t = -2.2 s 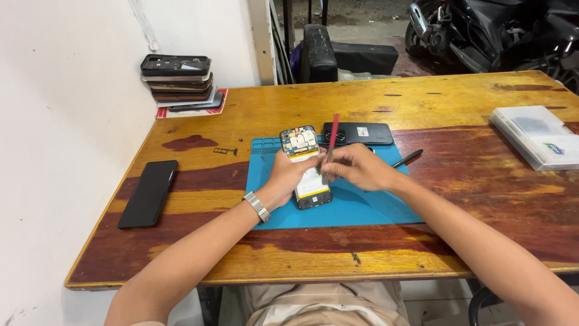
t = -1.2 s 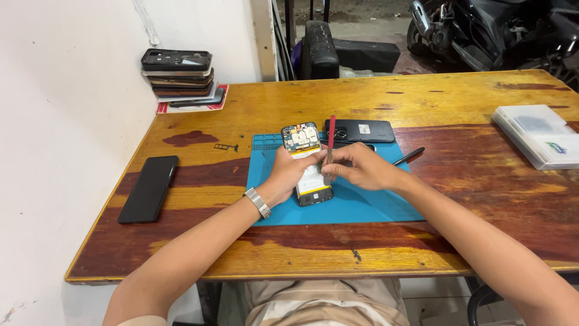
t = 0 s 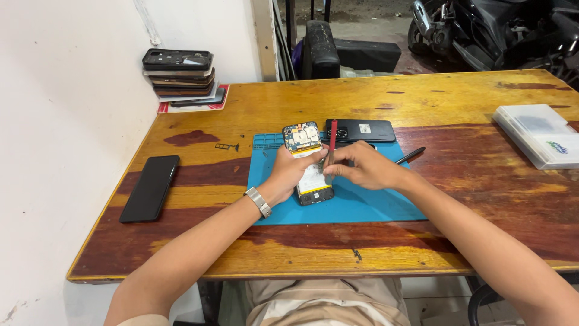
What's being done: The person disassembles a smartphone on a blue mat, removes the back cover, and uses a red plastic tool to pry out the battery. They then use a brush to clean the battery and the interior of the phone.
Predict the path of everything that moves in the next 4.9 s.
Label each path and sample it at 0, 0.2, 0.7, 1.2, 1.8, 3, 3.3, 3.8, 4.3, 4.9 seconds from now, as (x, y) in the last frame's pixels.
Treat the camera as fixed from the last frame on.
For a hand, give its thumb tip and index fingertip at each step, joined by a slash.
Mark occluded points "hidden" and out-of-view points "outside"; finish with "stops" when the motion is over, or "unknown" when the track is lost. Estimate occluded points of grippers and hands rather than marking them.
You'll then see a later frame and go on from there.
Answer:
red-handled brush: (331, 148) (332, 147) (334, 146) (337, 142) (346, 152) (341, 155) (341, 154) (343, 154) (336, 160) (346, 145)
left hand: (323, 152)/(324, 148) (323, 152)/(324, 148) (322, 150)/(323, 148) (317, 143)/(323, 146) (282, 127)/(318, 134) (287, 126)/(326, 144) (286, 127)/(321, 136) (286, 126)/(324, 144) (285, 127)/(324, 146) (289, 130)/(327, 140)
right hand: (327, 174)/(328, 173) (327, 172)/(328, 171) (327, 167)/(325, 164) (328, 161)/(324, 158) (324, 165)/(318, 162) (323, 167)/(317, 168) (322, 168)/(316, 168) (323, 166)/(317, 167) (317, 173)/(312, 173) (322, 155)/(325, 153)

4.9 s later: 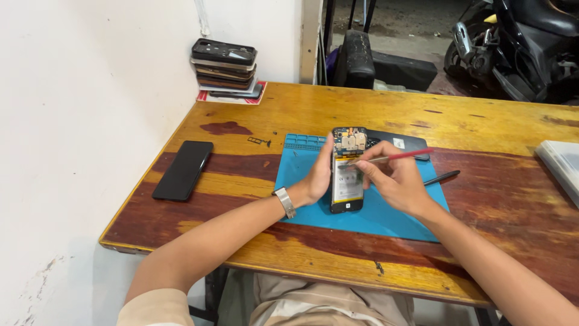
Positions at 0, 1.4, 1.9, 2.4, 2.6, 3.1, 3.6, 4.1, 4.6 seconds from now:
opened smartphone with exposed circuit board: (348, 170) (349, 170) (349, 170) (346, 168) (347, 167) (349, 168) (337, 158) (340, 161) (341, 163)
white battery with yellow edges: (347, 179) (347, 180) (348, 180) (346, 177) (347, 178) (349, 179) (340, 166) (341, 169) (341, 171)
red-handled brush: (385, 158) (375, 170) (373, 172) (376, 172) (389, 158) (390, 158) (390, 164) (394, 159) (386, 165)
left hand: (330, 135)/(365, 151) (329, 135)/(373, 151) (330, 134)/(374, 153) (324, 131)/(371, 148) (322, 132)/(373, 150) (324, 134)/(375, 152) (306, 124)/(362, 134) (311, 125)/(365, 139) (317, 125)/(368, 142)
right hand: (360, 164)/(362, 163) (354, 183)/(349, 179) (350, 187)/(351, 182) (353, 185)/(349, 180) (362, 165)/(359, 154) (366, 163)/(362, 159) (365, 166)/(370, 168) (372, 161)/(376, 163) (367, 182)/(367, 179)

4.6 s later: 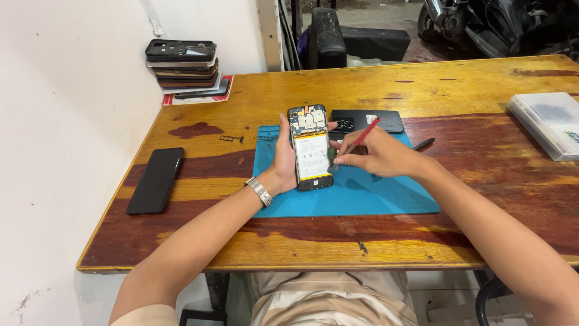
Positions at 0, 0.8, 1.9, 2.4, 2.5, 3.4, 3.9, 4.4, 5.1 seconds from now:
red-handled brush: (355, 144) (352, 144) (352, 145) (351, 145) (350, 145) (347, 149) (344, 152) stops
right hand: (338, 164)/(338, 161) (336, 161)/(337, 160) (337, 162)/(336, 160) (334, 163)/(334, 161) (334, 163)/(333, 162) (332, 170)/(336, 165) (326, 166)/(324, 162) stops

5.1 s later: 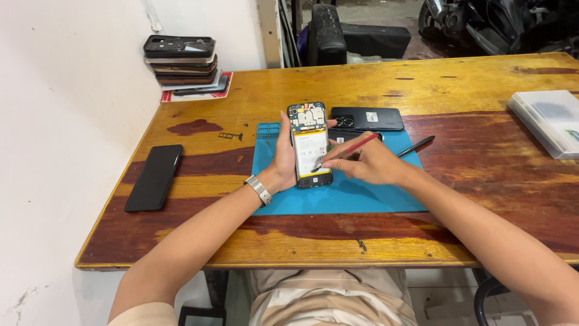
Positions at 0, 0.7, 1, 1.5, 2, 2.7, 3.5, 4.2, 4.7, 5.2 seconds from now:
opened smartphone with exposed circuit board: (309, 146) (312, 145) (312, 146) (305, 137) (317, 132) (312, 135) (307, 142) (312, 161) (319, 160) (334, 150)
white battery with yellow edges: (311, 154) (313, 153) (313, 153) (319, 148) (327, 137) (328, 140) (325, 145) (328, 165) (330, 164) (339, 160)
red-handled brush: (345, 153) (357, 143) (349, 147) (333, 141) (345, 133) (340, 134) (345, 145) (331, 154) (372, 115) (374, 112)
left hand: (281, 111)/(335, 120) (283, 110)/(336, 120) (283, 110)/(335, 121) (310, 126)/(310, 119) (288, 104)/(283, 100) outside (306, 163)/(291, 99) (310, 183)/(301, 135) (310, 180)/(310, 132) (323, 152)/(307, 111)
right hand: (329, 166)/(322, 162) (343, 163)/(339, 160) (334, 163)/(331, 161) (327, 175)/(352, 151) (334, 163)/(348, 140) (337, 165)/(348, 141) (339, 170)/(347, 139) (333, 158)/(339, 148) (355, 117)/(343, 125) (349, 121)/(346, 122)

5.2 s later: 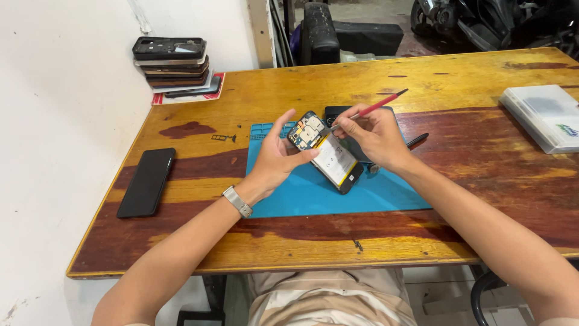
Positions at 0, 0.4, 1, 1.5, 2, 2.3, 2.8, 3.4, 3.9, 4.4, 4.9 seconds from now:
opened smartphone with exposed circuit board: (325, 152) (321, 157) (325, 160) (311, 169) (311, 173) (309, 183) (307, 186) (307, 186) (307, 186) (303, 176) (302, 165)
white battery with yellow edges: (332, 160) (329, 163) (330, 167) (320, 170) (328, 150) (336, 137) (306, 138) (316, 149) (284, 126) (271, 121) (259, 116)
red-handled brush: (365, 111) (367, 109) (364, 101) (325, 147) (341, 121) (352, 111) (322, 196) (407, 157) (354, 179) (337, 195) (356, 205)
left hand: (315, 153)/(298, 112) (313, 148)/(312, 128) (312, 147)/(315, 132) (300, 142)/(295, 138) (296, 150)/(282, 149) (290, 155)/(270, 161) (296, 131)/(315, 139) (322, 167)/(323, 157) (296, 134)/(291, 130) (283, 120)/(280, 123) (268, 114)/(267, 118)
right hand: (341, 121)/(338, 122) (344, 119)/(337, 122) (355, 105)/(344, 120) (326, 155)/(337, 152) (339, 131)/(343, 137) (347, 119)/(351, 126) (317, 174)/(321, 162) (383, 115)/(366, 126) (316, 176)/(337, 165) (316, 197)/(325, 170) (328, 183)/(332, 177)

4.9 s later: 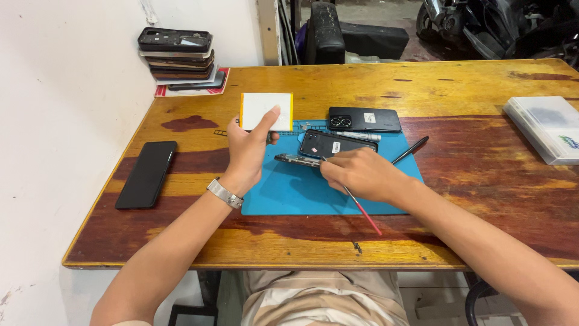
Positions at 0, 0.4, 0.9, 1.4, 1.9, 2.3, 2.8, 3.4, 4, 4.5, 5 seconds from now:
opened smartphone with exposed circuit board: (309, 162) (325, 132) (333, 140) (332, 145) (334, 139) stops
white battery with yellow edges: (266, 111) (264, 102) (305, 154) (316, 170) (313, 169) (311, 175) (316, 168) stops
red-handled brush: (358, 205) (372, 180) (369, 188) (380, 167) (376, 162) (366, 175) (355, 165) (353, 156) (358, 147) (358, 143) (352, 146)
left hand: (275, 109)/(273, 114) (244, 95)/(261, 104) (302, 161)/(304, 136) (315, 190)/(320, 151) (310, 190)/(316, 150) (307, 197)/(305, 160) (305, 174)/(310, 151) (310, 174)/(299, 164) (310, 174)/(303, 161) (310, 180)/(304, 158) (309, 184)/(305, 157)
right hand: (332, 182)/(336, 175) (352, 149)/(357, 144) (342, 161)/(347, 156) (344, 146)/(345, 128) (343, 159)/(345, 158) (334, 182)/(334, 179) (339, 171)/(331, 162) (338, 164)/(336, 163) (343, 153)/(342, 157) (345, 147)/(341, 151) (339, 151)/(343, 156)

